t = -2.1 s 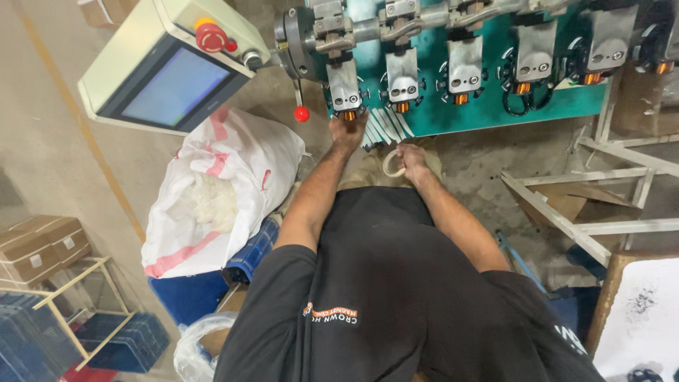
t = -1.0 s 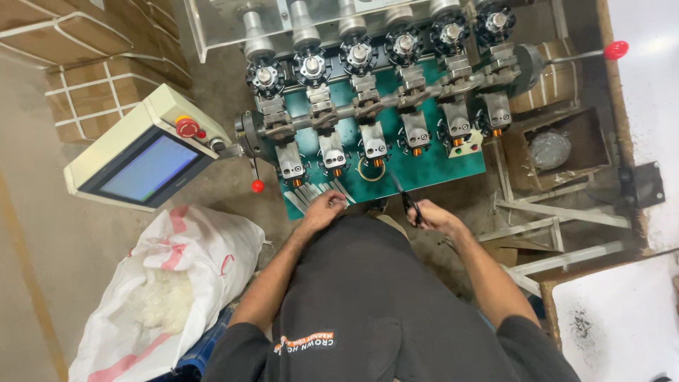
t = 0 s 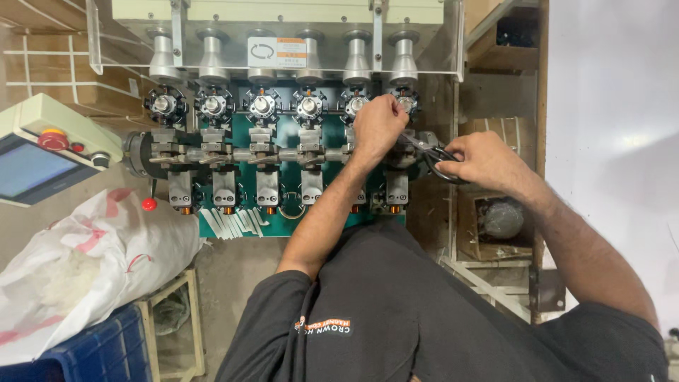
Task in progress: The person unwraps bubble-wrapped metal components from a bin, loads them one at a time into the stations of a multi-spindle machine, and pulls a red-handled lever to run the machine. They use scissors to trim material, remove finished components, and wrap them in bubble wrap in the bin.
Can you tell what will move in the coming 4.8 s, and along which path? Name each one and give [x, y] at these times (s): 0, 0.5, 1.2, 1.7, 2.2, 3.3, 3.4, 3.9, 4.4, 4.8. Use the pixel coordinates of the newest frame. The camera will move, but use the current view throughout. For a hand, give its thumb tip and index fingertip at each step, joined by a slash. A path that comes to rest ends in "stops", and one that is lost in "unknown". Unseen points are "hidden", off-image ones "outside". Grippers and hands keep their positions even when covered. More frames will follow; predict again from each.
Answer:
black-handled scissors: [435, 157] [433, 157] [383, 151] [398, 158] [339, 145] [296, 145] [290, 146] [325, 153] [257, 142] [254, 150]
left hand: [401, 114]/[396, 115] [383, 128]/[385, 126] [348, 113]/[344, 115] [338, 130]/[343, 125] [300, 110]/[297, 112] [267, 111]/[263, 112] [271, 105]/[269, 105] [257, 121]/[261, 115] [221, 112]/[221, 111] [220, 92]/[221, 92]
right hand: [440, 168]/[453, 163] [440, 171]/[446, 160] [386, 161]/[397, 155] [407, 169]/[413, 160] [345, 151]/[355, 142] [306, 154]/[317, 140] [296, 153]/[310, 143] [337, 162]/[348, 155] [274, 152]/[287, 138] [263, 161]/[277, 152]

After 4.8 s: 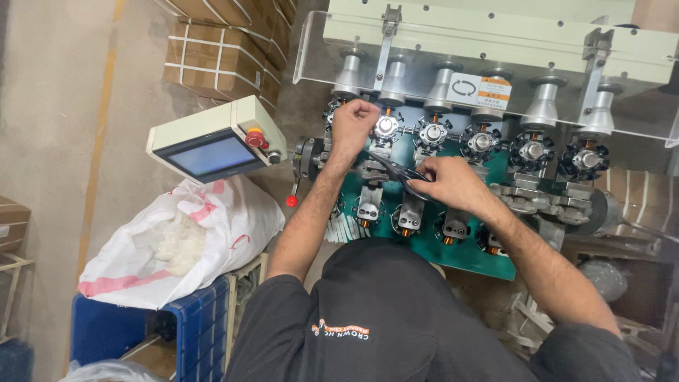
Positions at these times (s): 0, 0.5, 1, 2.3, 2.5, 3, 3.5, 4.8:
black-handled scissors: [403, 174] [410, 174] [358, 164] [462, 255] [460, 238] stops
left hand: [378, 113]/[378, 111] [355, 138]/[357, 126] [339, 122]/[338, 119] [318, 175]/[323, 171] [318, 213]/[322, 209] [319, 214]/[323, 211] [573, 169]/[559, 154] [562, 169]/[564, 163]
right hand: [413, 187]/[423, 179] [420, 183]/[427, 173] [365, 172]/[377, 163] [459, 263]/[469, 260] [449, 241]/[463, 239] [519, 227]/[521, 236] [477, 272]/[480, 274] [479, 269]/[480, 274]

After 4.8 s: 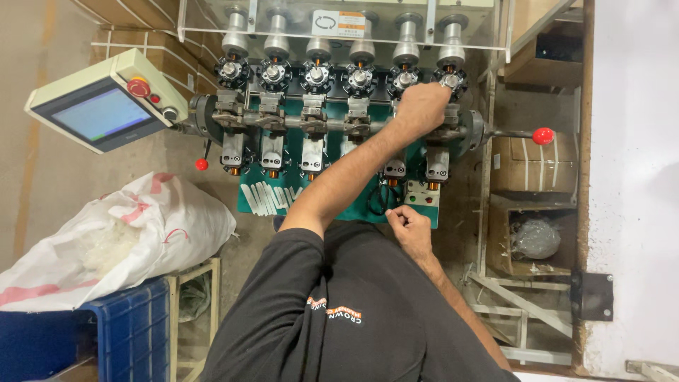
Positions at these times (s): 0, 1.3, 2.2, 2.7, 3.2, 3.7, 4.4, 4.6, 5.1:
left hand: [442, 105]/[443, 100] [358, 158]/[362, 145] [231, 196]/[233, 189] [235, 196]/[238, 189] [229, 174]/[229, 166] [208, 188]/[213, 183] [224, 175]/[230, 171] [227, 172]/[236, 172] [236, 138]/[253, 139]
right hand: [389, 212]/[391, 217] [357, 215]/[361, 219] [357, 103]/[363, 72] [350, 108]/[362, 86] [279, 135]/[280, 111] [266, 111]/[282, 80] [264, 142]/[270, 126] [267, 189]/[273, 188] [270, 157]/[259, 163]

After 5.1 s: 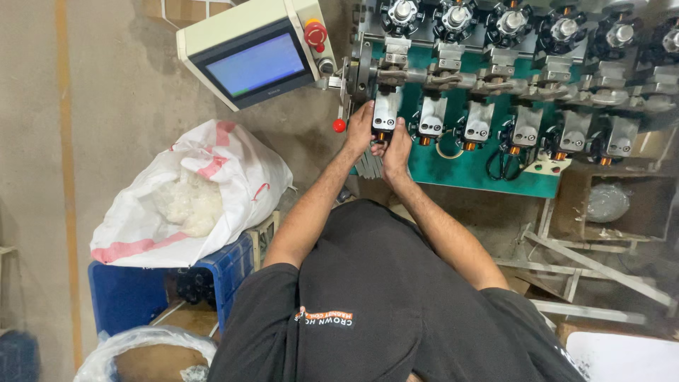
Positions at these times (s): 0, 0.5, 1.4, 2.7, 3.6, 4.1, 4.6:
black stator with copper winding: [383, 127] [383, 161] [431, 160] [374, 187] [435, 184] [415, 159] hidden
black stator with copper winding: [428, 131] [428, 131] [428, 131] [428, 131] [428, 131] [428, 131] [416, 145]
white tape strip: hidden hidden [458, 149] [399, 167] [442, 182] hidden hidden
left hand: [373, 92]/[385, 94] [393, 155]/[383, 143] [427, 150]/[417, 135] [382, 194]/[375, 174] [435, 193]/[438, 155] [399, 136]/[405, 148] [407, 114]/[414, 127]
right hand: [403, 116]/[383, 121] [396, 132]/[380, 152] [457, 157]/[456, 151] [405, 163]/[403, 168] [450, 195]/[453, 174] [425, 151]/[419, 151] [426, 124]/[402, 144]

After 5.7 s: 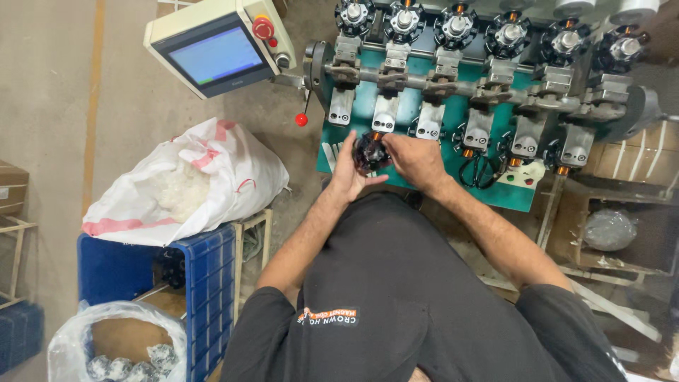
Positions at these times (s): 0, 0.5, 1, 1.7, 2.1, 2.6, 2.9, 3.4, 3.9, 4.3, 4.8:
black stator with copper winding: [372, 153] [358, 154] [330, 185] [366, 167] [371, 191] [386, 149] stops
black stator with copper winding: [426, 133] [426, 133] [426, 133] [426, 133] [426, 133] [426, 133] [426, 133] [427, 140] [393, 165] [382, 174] [376, 148]
white tape strip: hidden hidden [370, 169] [379, 155] [375, 197] hidden hidden hidden hidden hidden hidden
left hand: [356, 138]/[375, 145] [361, 153]/[362, 147] [341, 185]/[343, 181] [362, 164]/[375, 151] [369, 195]/[388, 175] [385, 134]/[390, 139] [404, 138]/[411, 144] [420, 106]/[431, 109] [392, 170]/[394, 154] [386, 165]/[389, 164] [375, 143]/[378, 141]
right hand: [386, 147]/[385, 141] [382, 176]/[382, 178] [370, 164]/[370, 168] [391, 146]/[396, 147] [379, 196]/[388, 188] [400, 146]/[400, 137] [441, 148]/[420, 156] [448, 122]/[423, 131] [403, 153]/[394, 164] [397, 160]/[394, 154] [380, 155]/[380, 149]

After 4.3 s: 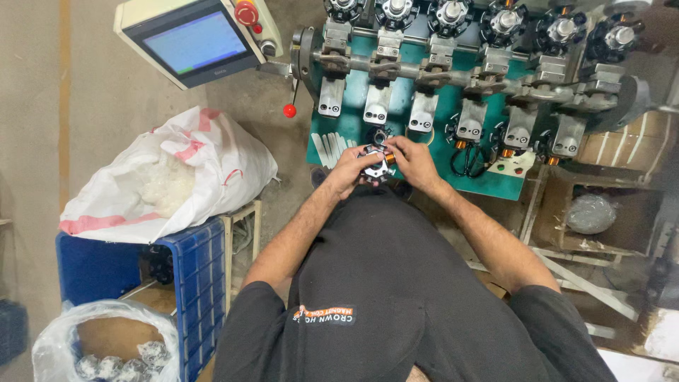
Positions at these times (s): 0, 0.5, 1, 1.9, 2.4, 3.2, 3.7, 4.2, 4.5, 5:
black stator with copper winding: hidden hidden hidden hidden hidden [395, 162] [461, 235] outside outside hidden
black stator with copper winding: [380, 137] [380, 137] [380, 137] [380, 137] [380, 137] [396, 157] [468, 230] outside outside hidden
black stator with copper winding: [376, 166] [370, 140] [337, 153] [355, 159] [367, 175] [400, 149] [481, 226] outside outside outside
white tape strip: hidden hidden [358, 166] [366, 150] [370, 175] hidden hidden hidden hidden hidden
left hand: [379, 155]/[382, 154] [367, 132]/[371, 130] [340, 152]/[340, 149] [352, 154]/[368, 145] [365, 177]/[382, 158] [401, 169]/[399, 163] [354, 313]/[340, 291] unknown
right hand: [390, 150]/[387, 144] [374, 146]/[373, 140] [360, 174]/[359, 179] [378, 147]/[384, 147] [373, 179]/[380, 166] [395, 137]/[387, 147] [479, 225]/[474, 224] outside outside [594, 355]/[577, 341]

